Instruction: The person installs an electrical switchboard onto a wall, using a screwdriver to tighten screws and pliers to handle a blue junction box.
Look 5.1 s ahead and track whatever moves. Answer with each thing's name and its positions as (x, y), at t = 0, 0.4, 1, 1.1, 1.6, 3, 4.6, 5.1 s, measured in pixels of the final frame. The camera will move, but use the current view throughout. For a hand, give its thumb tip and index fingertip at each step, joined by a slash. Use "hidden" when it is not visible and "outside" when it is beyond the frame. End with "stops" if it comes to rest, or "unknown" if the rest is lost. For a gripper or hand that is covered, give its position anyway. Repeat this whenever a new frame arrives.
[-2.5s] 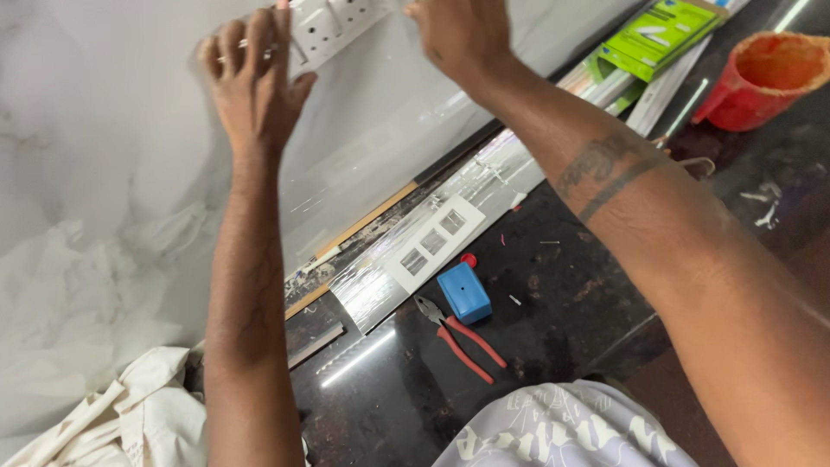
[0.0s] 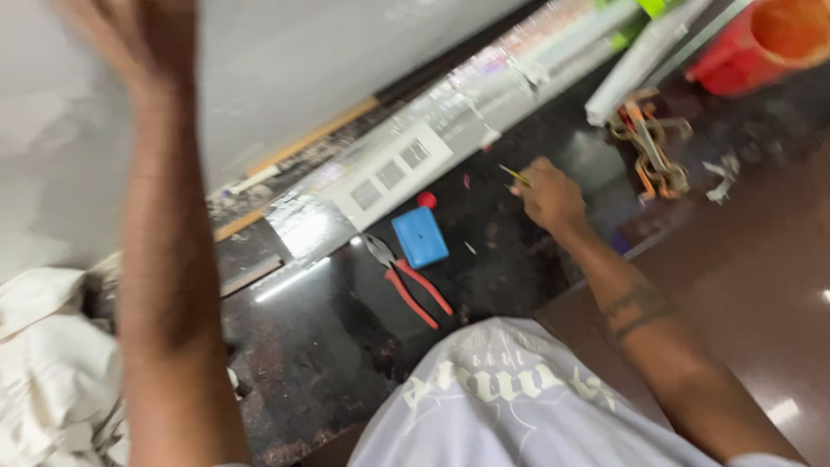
yellow screwdriver: (517, 176) (387, 62) outside outside outside (453, 158) hidden hidden
small metal screw: hidden (354, 71) (263, 14) (245, 2) outside hidden outside outside
right hand: (517, 187)/(522, 184) (359, 87)/(370, 86) outside outside outside (434, 153)/(437, 150) unknown

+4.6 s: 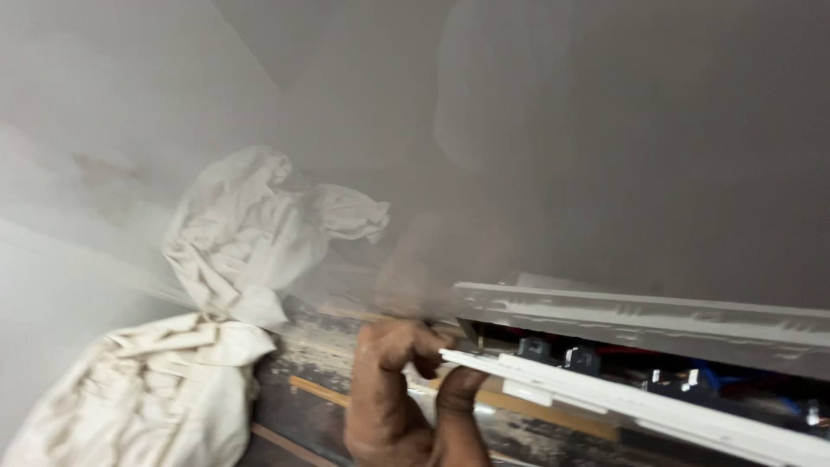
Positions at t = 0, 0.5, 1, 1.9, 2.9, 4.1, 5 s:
white switchboard panel: (655, 409) (691, 431) (799, 454) outside outside outside outside
yellow screwdriver: hidden hidden hidden outside (498, 463) outside outside
small metal screw: (480, 340) (502, 347) (509, 338) (523, 322) (523, 329) (509, 346) (511, 338)
left hand: (483, 351)/(449, 349) (475, 373)/(461, 370) (476, 357)/(467, 361) (476, 386)/(462, 385) (449, 386)/(446, 391) (457, 396)/(443, 383) (447, 404)/(439, 395)

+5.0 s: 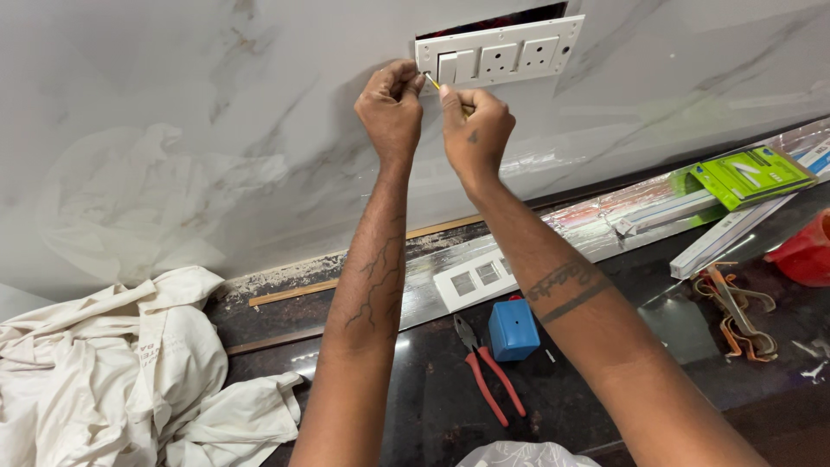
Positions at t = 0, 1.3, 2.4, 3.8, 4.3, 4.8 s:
yellow screwdriver: (450, 95) (441, 97) (604, 79) (608, 70) (595, 54) (591, 54)
left hand: (416, 76)/(413, 65) (424, 72)/(414, 63) (502, 98)/(539, 29) (504, 80)/(529, 32) (507, 77)/(530, 32) (510, 75)/(531, 31)
right hand: (444, 90)/(449, 103) (437, 85)/(440, 108) (595, 74)/(607, 66) (601, 71)/(614, 60) (595, 73)/(606, 53) (591, 71)/(599, 54)

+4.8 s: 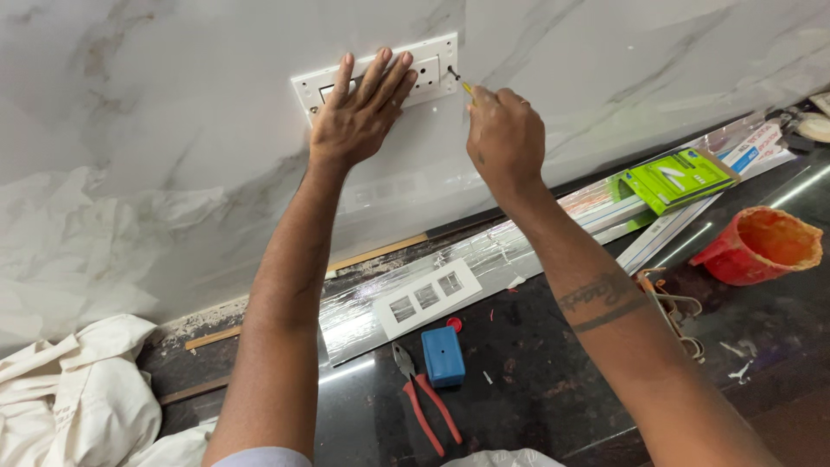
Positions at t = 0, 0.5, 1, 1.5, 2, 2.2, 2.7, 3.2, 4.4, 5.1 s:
right hand: (471, 108)/(477, 90) (478, 93)/(483, 106) (477, 94)/(492, 93) (469, 93)/(490, 106) (472, 91)/(490, 114) (473, 90)/(492, 105) (471, 97)/(486, 107) (474, 90)/(494, 123) (473, 91)/(495, 105) (465, 97)/(489, 113)

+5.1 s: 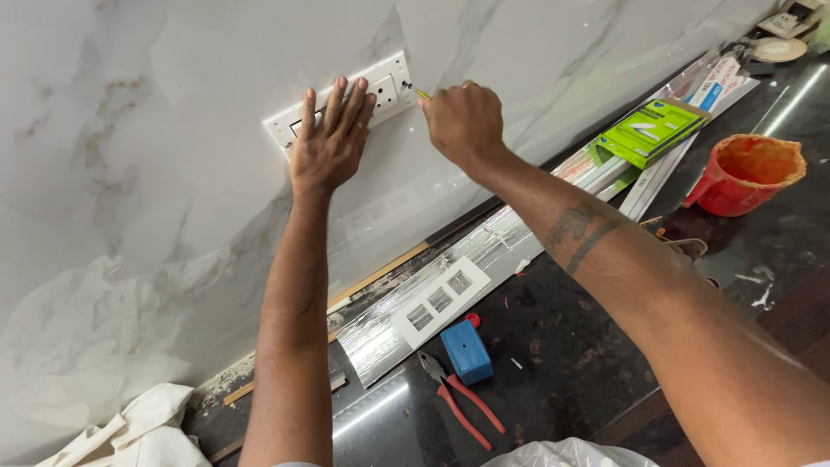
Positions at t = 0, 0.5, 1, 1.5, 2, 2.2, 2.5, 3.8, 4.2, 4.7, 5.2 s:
right hand: (417, 104)/(443, 112) (418, 104)/(438, 98) (417, 94)/(438, 100) (420, 104)/(436, 98) (421, 103)/(436, 101) (427, 90)/(450, 112) (420, 101)/(435, 99) (424, 90)/(447, 115) stops

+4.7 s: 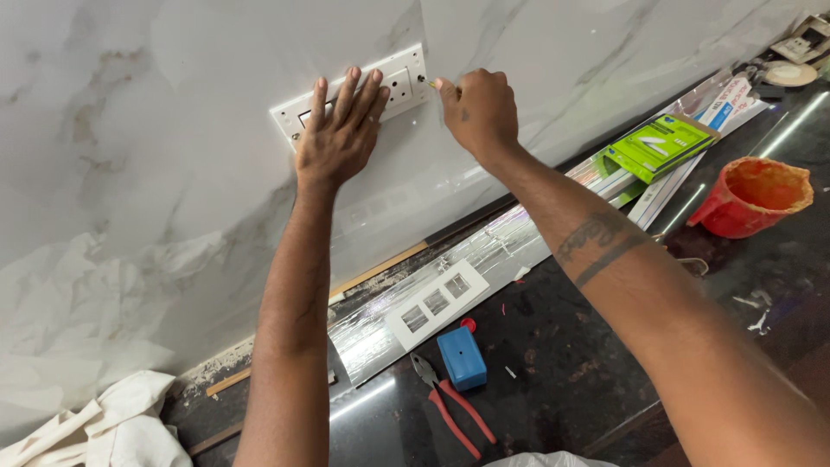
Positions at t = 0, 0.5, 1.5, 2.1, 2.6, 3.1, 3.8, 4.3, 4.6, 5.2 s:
yellow screwdriver: (437, 86) (433, 89) (431, 86) (435, 94) (429, 88) (425, 91) (428, 94) (428, 93) (434, 98) (420, 114)
left hand: (375, 120)/(384, 86) (374, 120)/(381, 86) (376, 122)/(381, 86) (375, 122)/(381, 88) (375, 123)/(380, 86) (375, 126)/(379, 90) (312, 159)/(281, 113) (309, 161)/(268, 111) stops
right hand: (438, 90)/(462, 115) (437, 90)/(466, 117) (437, 86)/(465, 117) (430, 95)/(448, 96) (426, 97)/(447, 103) (422, 100)/(439, 99) (430, 92)/(445, 105) (427, 98)/(443, 109) (423, 105)/(445, 87) (407, 115)/(426, 104)

